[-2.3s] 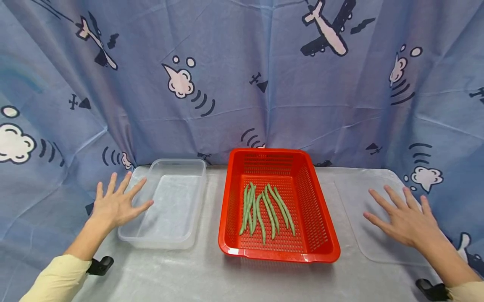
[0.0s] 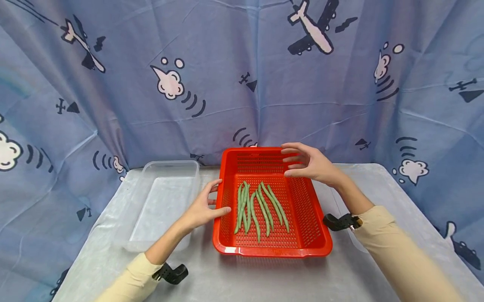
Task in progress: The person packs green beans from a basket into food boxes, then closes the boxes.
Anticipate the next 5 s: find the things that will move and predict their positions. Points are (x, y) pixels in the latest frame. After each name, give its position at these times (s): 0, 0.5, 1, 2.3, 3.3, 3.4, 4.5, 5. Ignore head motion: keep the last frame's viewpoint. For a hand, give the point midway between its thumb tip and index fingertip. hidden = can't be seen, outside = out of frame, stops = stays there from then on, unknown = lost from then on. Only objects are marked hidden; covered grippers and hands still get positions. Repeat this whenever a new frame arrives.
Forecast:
green bean: (242, 209) (242, 209) (242, 209) (241, 209) (242, 194) (242, 192) (239, 175) (238, 174)
left hand: (235, 193) (235, 194) (235, 193) (235, 193) (236, 193) (235, 193) (232, 197) (229, 202)
right hand: (292, 159) (274, 154) (256, 163) (250, 186) (249, 170) (249, 168) (253, 152) (253, 151)

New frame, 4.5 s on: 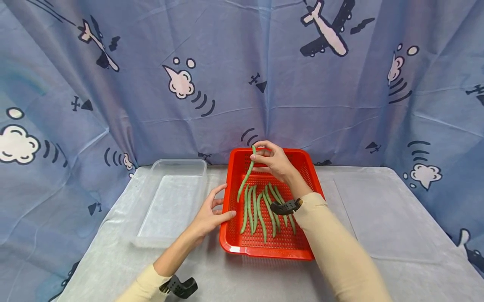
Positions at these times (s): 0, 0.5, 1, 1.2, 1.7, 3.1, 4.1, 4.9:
green bean: (247, 174) (246, 174) (244, 173) (244, 170) (243, 169) (192, 175) (173, 194) (180, 199)
left hand: (240, 197) (237, 201) (236, 208) (228, 216) (150, 201) (144, 213) stops
right hand: (261, 152) (261, 151) (259, 149) (259, 148) (259, 145) (205, 150) (183, 168) (203, 154)

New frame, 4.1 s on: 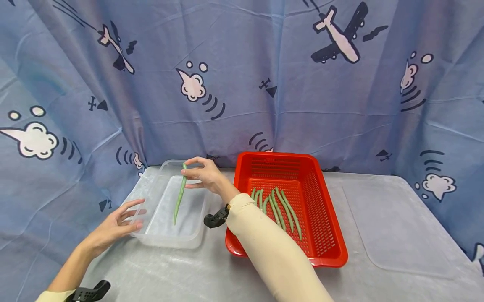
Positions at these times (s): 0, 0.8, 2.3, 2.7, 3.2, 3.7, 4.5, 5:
green bean: (253, 194) (253, 194) (253, 194) (253, 194) (253, 194) (252, 213) (259, 188) (263, 178)
right hand: (191, 169) (212, 156) (261, 184) (259, 192) (259, 195) (256, 191) (270, 169) (274, 157)

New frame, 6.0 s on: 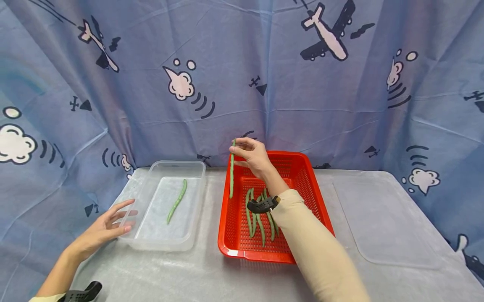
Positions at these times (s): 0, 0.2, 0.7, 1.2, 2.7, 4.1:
green bean: (231, 170) (225, 171) (224, 166) (228, 165) (220, 158) (170, 193)
right hand: (240, 146) (231, 147) (220, 148) (224, 147) (232, 138) (183, 173)

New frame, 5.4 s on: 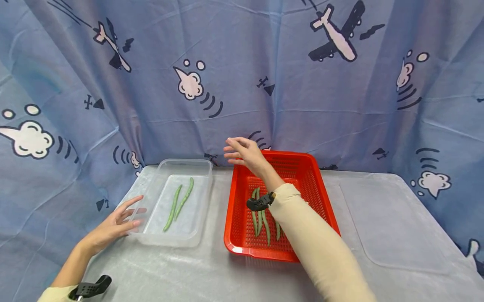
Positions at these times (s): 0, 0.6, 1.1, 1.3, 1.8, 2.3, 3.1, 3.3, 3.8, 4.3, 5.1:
green bean: (253, 214) (253, 214) (253, 214) (253, 214) (253, 214) (253, 214) (254, 212) (254, 211) (257, 197) (262, 181) (257, 173)
right hand: (235, 143) (264, 169) (270, 175) (272, 177) (266, 182) (260, 190) (261, 194) (261, 193) (263, 177) (271, 160) (268, 151)

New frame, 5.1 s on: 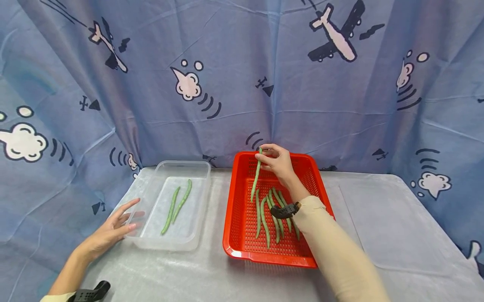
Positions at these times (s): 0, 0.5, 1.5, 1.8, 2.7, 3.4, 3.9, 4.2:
green bean: (256, 174) (242, 175) (200, 181) (188, 190) (184, 202) (190, 204) stops
right hand: (267, 152) (253, 150) (210, 156) (197, 164) (187, 173) (233, 149) (264, 162) (266, 172)

